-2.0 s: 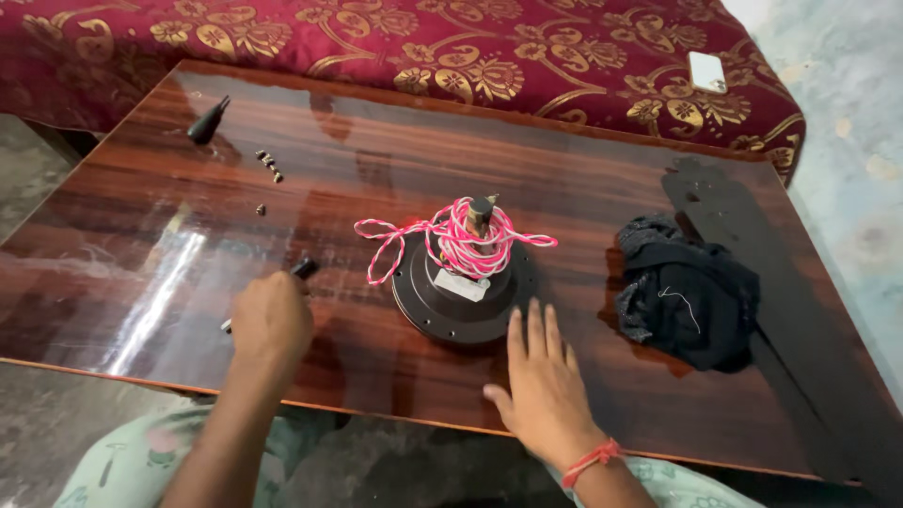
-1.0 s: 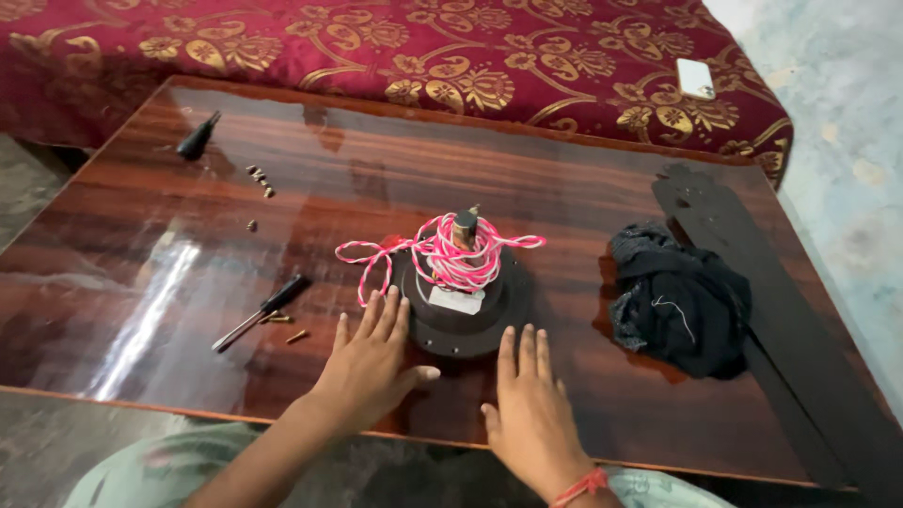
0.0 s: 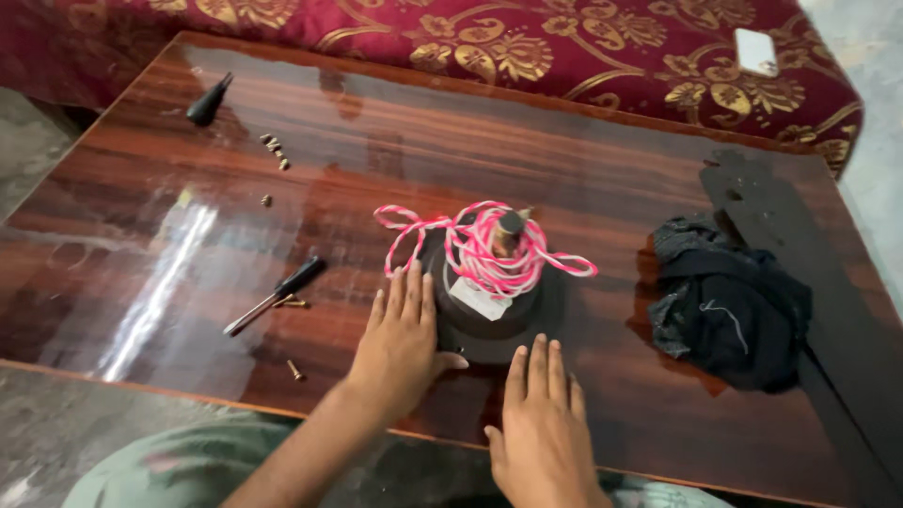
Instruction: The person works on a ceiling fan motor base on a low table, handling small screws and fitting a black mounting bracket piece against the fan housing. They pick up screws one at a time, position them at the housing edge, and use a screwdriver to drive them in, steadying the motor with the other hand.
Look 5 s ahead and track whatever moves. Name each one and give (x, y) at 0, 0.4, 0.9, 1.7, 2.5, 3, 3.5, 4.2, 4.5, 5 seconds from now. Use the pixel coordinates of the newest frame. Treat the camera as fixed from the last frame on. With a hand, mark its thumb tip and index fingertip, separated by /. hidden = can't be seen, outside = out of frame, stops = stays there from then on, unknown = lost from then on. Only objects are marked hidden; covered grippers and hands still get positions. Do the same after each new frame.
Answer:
black fan motor with pink cord: (491, 295) (438, 458) (437, 440) (374, 455) (387, 313) stops
long brass screw: (295, 370) (196, 489) (175, 481) (130, 464) hidden hidden hidden hidden hidden hidden
left hand: (470, 358)/(429, 260) (210, 481)/(182, 452) (214, 381)/(212, 385) (327, 503)/(252, 389) (107, 419)/(87, 417) outside unknown
right hand: (493, 428)/(526, 342) outside/(491, 455) outside/(483, 502) outside outside outside unknown

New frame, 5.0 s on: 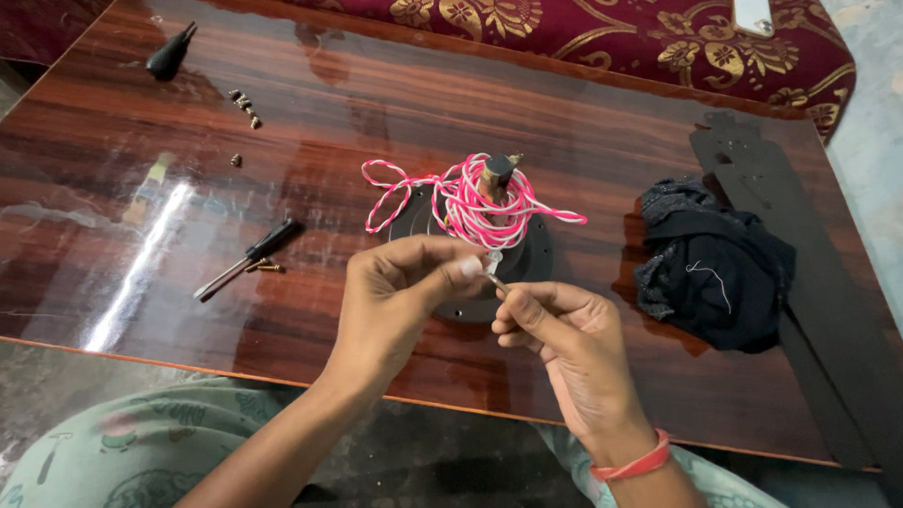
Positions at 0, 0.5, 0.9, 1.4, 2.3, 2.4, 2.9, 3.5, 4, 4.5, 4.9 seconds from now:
long brass screw: (495, 281) (479, 275) (491, 244) (489, 236) (460, 248) (461, 247) (503, 208) (508, 217) (507, 222) (507, 228) (507, 232)
left hand: (465, 264)/(478, 250) (463, 260)/(475, 254) (430, 228)/(473, 232) (423, 208)/(458, 243) (451, 227)/(463, 234) (451, 226)/(463, 236) (403, 162)/(487, 190) (433, 167)/(506, 196) (491, 215)/(503, 222) (495, 215)/(497, 224) (503, 202)/(520, 211)
right hand: (521, 294)/(503, 293) (480, 295)/(485, 265) (499, 269)/(500, 242) (496, 264)/(499, 241) (463, 265)/(461, 247) (462, 264)/(460, 245) (510, 230)/(497, 219) (519, 232)/(506, 220) (503, 246)/(492, 232) (511, 248)/(494, 237) (536, 239)/(515, 231)

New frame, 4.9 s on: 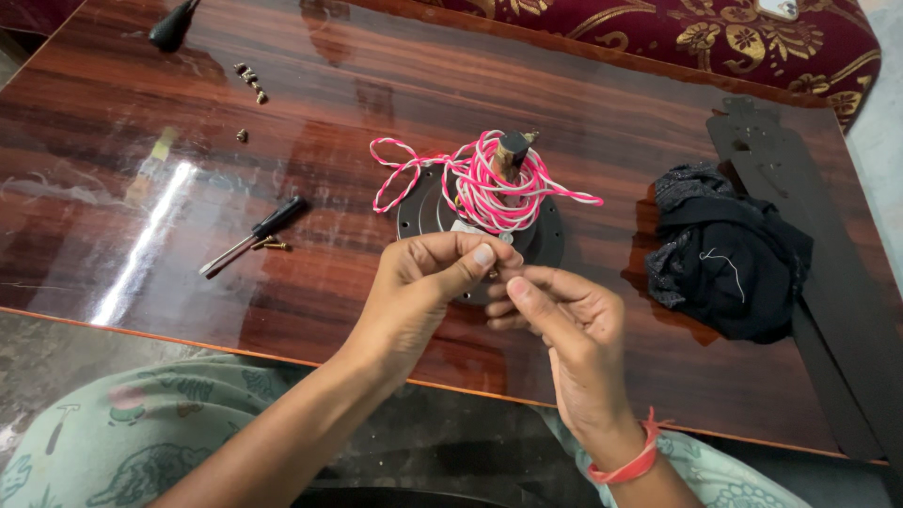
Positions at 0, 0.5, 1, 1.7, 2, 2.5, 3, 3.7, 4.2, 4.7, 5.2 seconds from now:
long brass screw: (492, 274) (535, 265) (572, 257) (593, 248) (583, 253) (577, 257) (567, 268) (575, 269) (594, 284) (606, 310) (621, 341)
left hand: (487, 250)/(505, 256) (508, 254)/(510, 254) (505, 220)/(568, 244) (538, 256)/(560, 246) (531, 251)/(539, 254) (521, 234)/(558, 233) (547, 266)/(552, 247) (560, 269)/(559, 235) (578, 282)/(584, 250) (588, 306)/(601, 268) (606, 339)/(622, 329)
right hand: (521, 286)/(501, 274) (527, 284)/(506, 274) (594, 269)/(570, 267) (617, 262)/(593, 262) (605, 266)/(584, 260) (595, 272)/(593, 249) (586, 287)/(585, 250) (594, 290)/(596, 250) (600, 300)/(612, 270) (632, 320)/(636, 318) (630, 352)/(685, 371)

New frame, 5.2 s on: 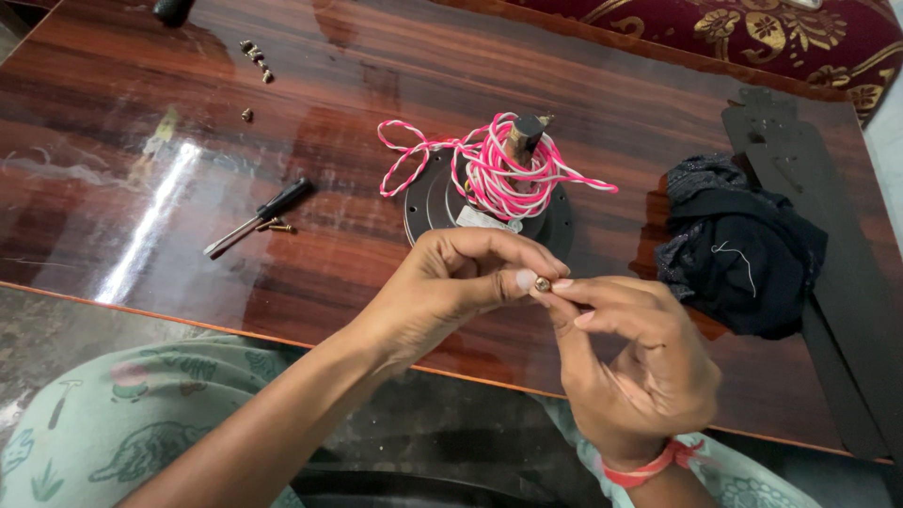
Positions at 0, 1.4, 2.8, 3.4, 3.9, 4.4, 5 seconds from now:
long brass screw: (542, 284) (618, 306) (612, 314) (622, 308) (625, 289) (623, 302) (619, 254)
left hand: (530, 283)/(547, 275) (582, 303)/(608, 290) (570, 309)/(587, 295) (570, 307)/(586, 291) (577, 284)/(589, 277) (574, 286)/(592, 289) (555, 253)/(564, 248)
right hand: (550, 294)/(591, 307) (610, 295)/(614, 297) (618, 300)/(612, 301) (613, 300)/(616, 300) (641, 287)/(624, 286) (627, 303)/(624, 291) (601, 283)/(601, 256)

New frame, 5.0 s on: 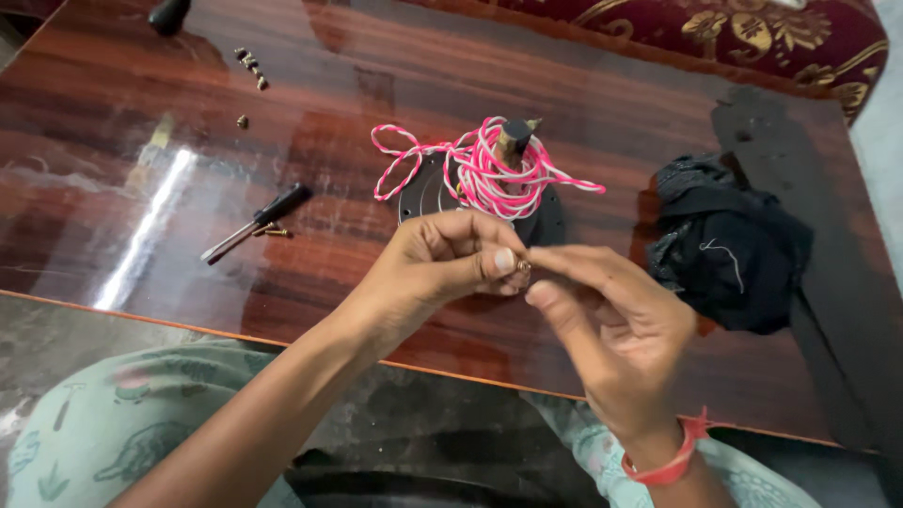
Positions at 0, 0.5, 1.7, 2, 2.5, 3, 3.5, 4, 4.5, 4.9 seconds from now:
black fan motor with pink cord: (481, 213) (481, 213) (481, 213) (481, 213) (481, 213) (481, 213) (538, 198) stops
black-handled screwdriver: (258, 222) (258, 222) (258, 222) (258, 222) (364, 180) (613, 172) (626, 206) (610, 204) (603, 200) (602, 195)
long brass screw: (523, 264) (547, 236) (569, 232) (567, 222) stops
left hand: (500, 260)/(512, 255) (465, 250)/(452, 185) (394, 219)/(371, 188) (335, 188)/(323, 166) (330, 199)/(311, 186) (546, 226)/(541, 217) (524, 248)/(488, 172) (525, 255)/(486, 167) stops
right hand: (541, 289)/(539, 263) (559, 241)/(555, 228) (579, 235)/(573, 225) (585, 218)/(584, 213) (566, 226)/(569, 223) (578, 208)/(566, 186) (631, 210)/(650, 195) (608, 214)/(629, 197) (596, 212)/(618, 197) (592, 214)/(602, 186)

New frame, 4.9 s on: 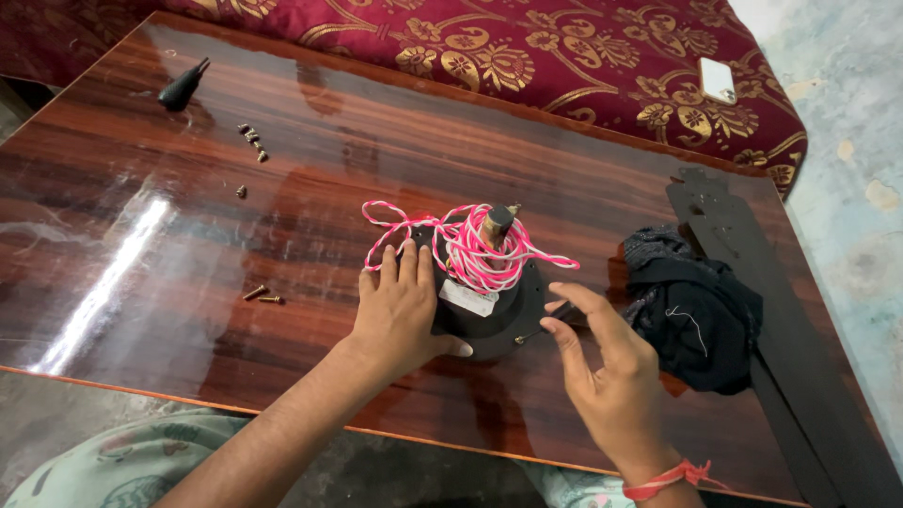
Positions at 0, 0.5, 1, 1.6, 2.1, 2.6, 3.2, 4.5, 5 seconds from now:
black-handled screwdriver: (557, 313) (555, 312) (554, 316) (544, 317) (583, 307) (591, 336) (601, 374) stops
right hand: (549, 322)/(562, 285) (550, 316)/(562, 285) (548, 315)/(565, 294) (551, 329)/(551, 291) (570, 308)/(588, 298) (551, 336)/(534, 307) (521, 331)/(516, 329) (499, 326)/(515, 336) (504, 326)/(522, 328)

